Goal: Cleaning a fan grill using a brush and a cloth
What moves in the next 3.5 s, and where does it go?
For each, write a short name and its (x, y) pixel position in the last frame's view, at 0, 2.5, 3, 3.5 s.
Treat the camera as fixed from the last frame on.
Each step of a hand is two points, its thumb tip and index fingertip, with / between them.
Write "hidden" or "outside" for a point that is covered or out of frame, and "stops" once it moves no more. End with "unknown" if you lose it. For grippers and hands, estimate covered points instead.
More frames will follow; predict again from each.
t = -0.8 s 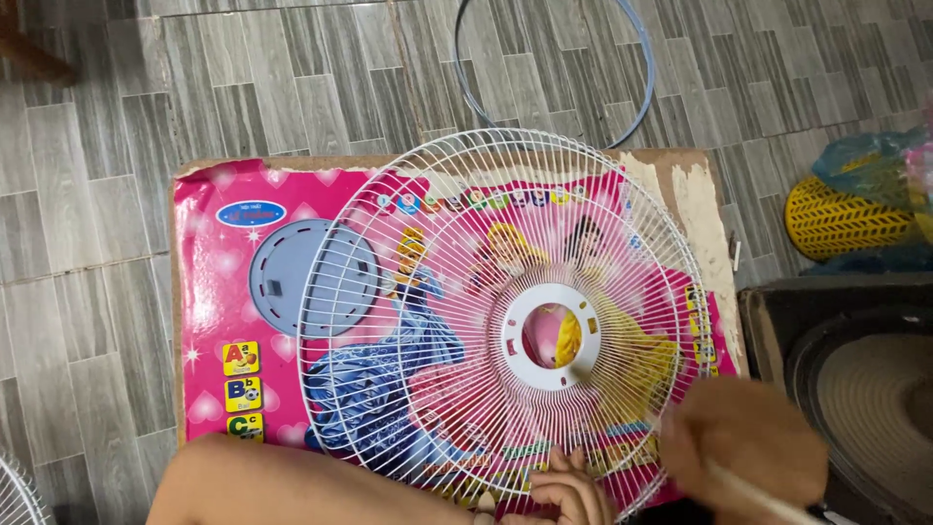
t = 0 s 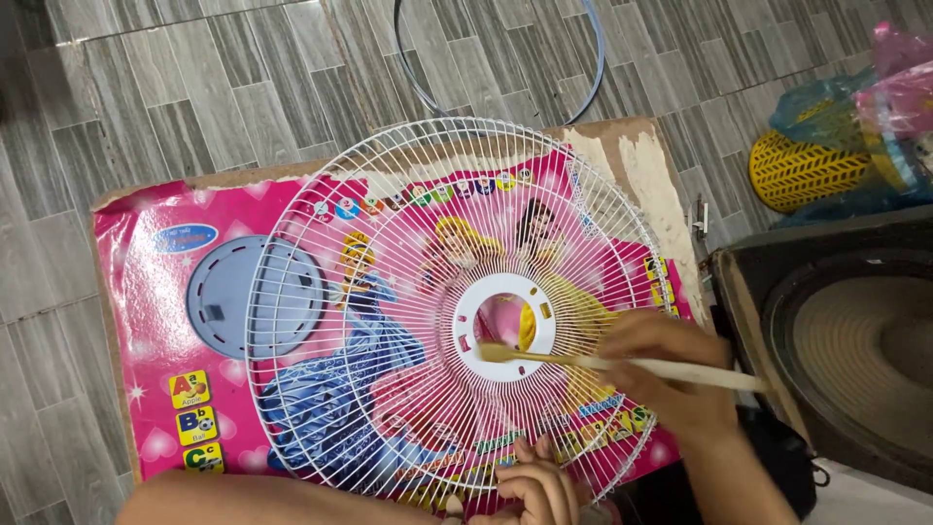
long white-handled brush: (620, 366) (597, 217) (647, 191) (640, 202)
right hand: (609, 375)/(608, 352) (620, 191)/(607, 210) (703, 173)/(667, 183) (650, 193)/(647, 196)

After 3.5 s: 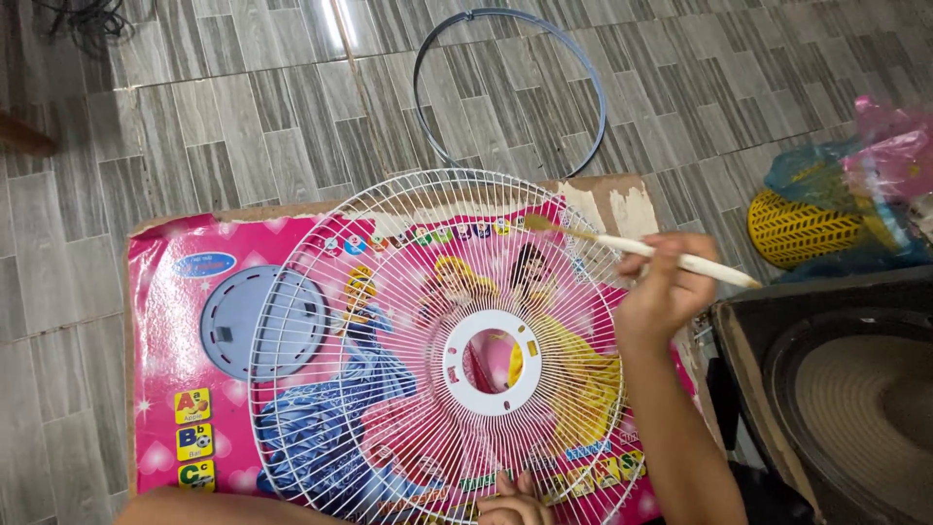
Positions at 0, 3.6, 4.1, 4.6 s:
long white-handled brush: (641, 249) (579, 408) (586, 403) (556, 394)
right hand: (650, 241)/(648, 244) (598, 401)/(577, 394) (602, 397)/(579, 392) (571, 415)/(551, 379)

